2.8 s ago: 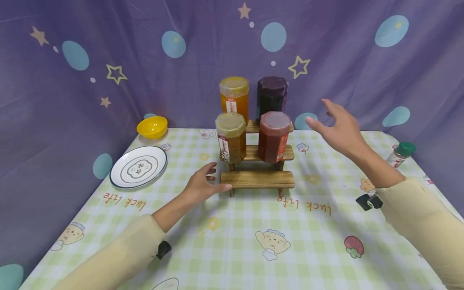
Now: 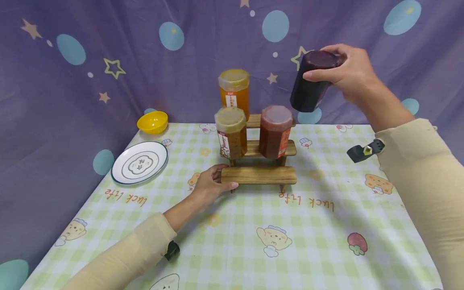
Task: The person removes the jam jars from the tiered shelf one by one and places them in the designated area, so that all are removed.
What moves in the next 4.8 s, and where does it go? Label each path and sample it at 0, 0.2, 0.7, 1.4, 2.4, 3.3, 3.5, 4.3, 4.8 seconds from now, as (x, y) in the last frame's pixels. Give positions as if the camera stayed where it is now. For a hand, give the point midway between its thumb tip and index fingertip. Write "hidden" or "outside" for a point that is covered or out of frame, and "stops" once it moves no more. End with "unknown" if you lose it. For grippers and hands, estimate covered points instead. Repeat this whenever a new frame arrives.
dark purple jam jar: (313, 81) (322, 85) (337, 99) (339, 126) (329, 142) stops
right hand: (307, 66) (315, 70) (332, 83) (332, 111) (322, 129) (323, 132) (324, 130) (306, 78) (267, 69)

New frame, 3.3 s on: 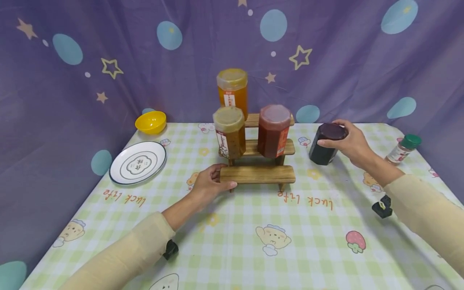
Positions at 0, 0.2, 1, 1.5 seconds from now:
right hand: (321, 131) (322, 129) (304, 77) (265, 68)

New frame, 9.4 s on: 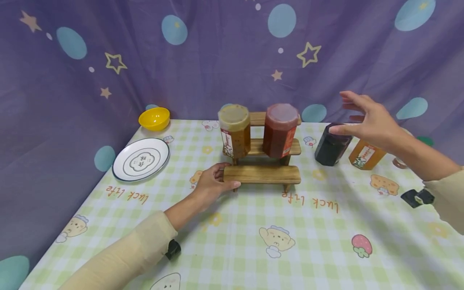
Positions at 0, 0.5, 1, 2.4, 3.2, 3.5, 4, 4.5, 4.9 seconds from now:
red jam jar: (280, 130) (280, 130) (280, 130) (285, 133) (326, 136) (337, 142) (343, 155) (340, 167) (340, 169)
right hand: (328, 110) (303, 116) (285, 118) (277, 122) (323, 127) (334, 134) (340, 147) (339, 158) (339, 160)

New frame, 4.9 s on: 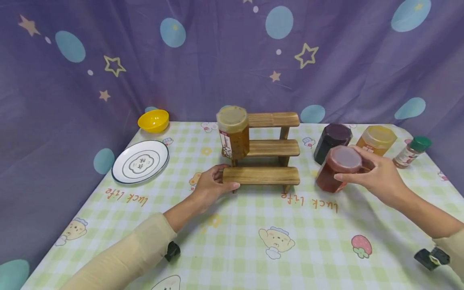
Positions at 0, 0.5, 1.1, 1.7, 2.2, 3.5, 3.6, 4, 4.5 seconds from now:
right hand: (338, 160) (338, 161) (338, 163) (341, 162) (343, 148) (266, 127) (260, 126) (246, 124) (229, 122)

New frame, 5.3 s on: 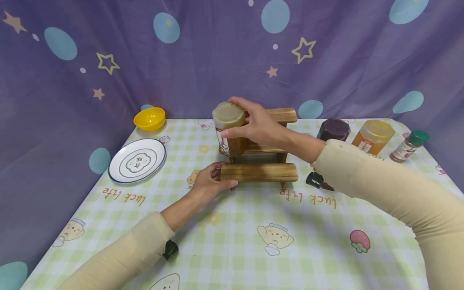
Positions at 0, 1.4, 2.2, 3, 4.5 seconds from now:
amber jam jar with beige lid: (230, 130) (294, 117) (363, 118) (405, 129) (381, 169)
right hand: (219, 117) (285, 107) (361, 110) (403, 118) (385, 155)

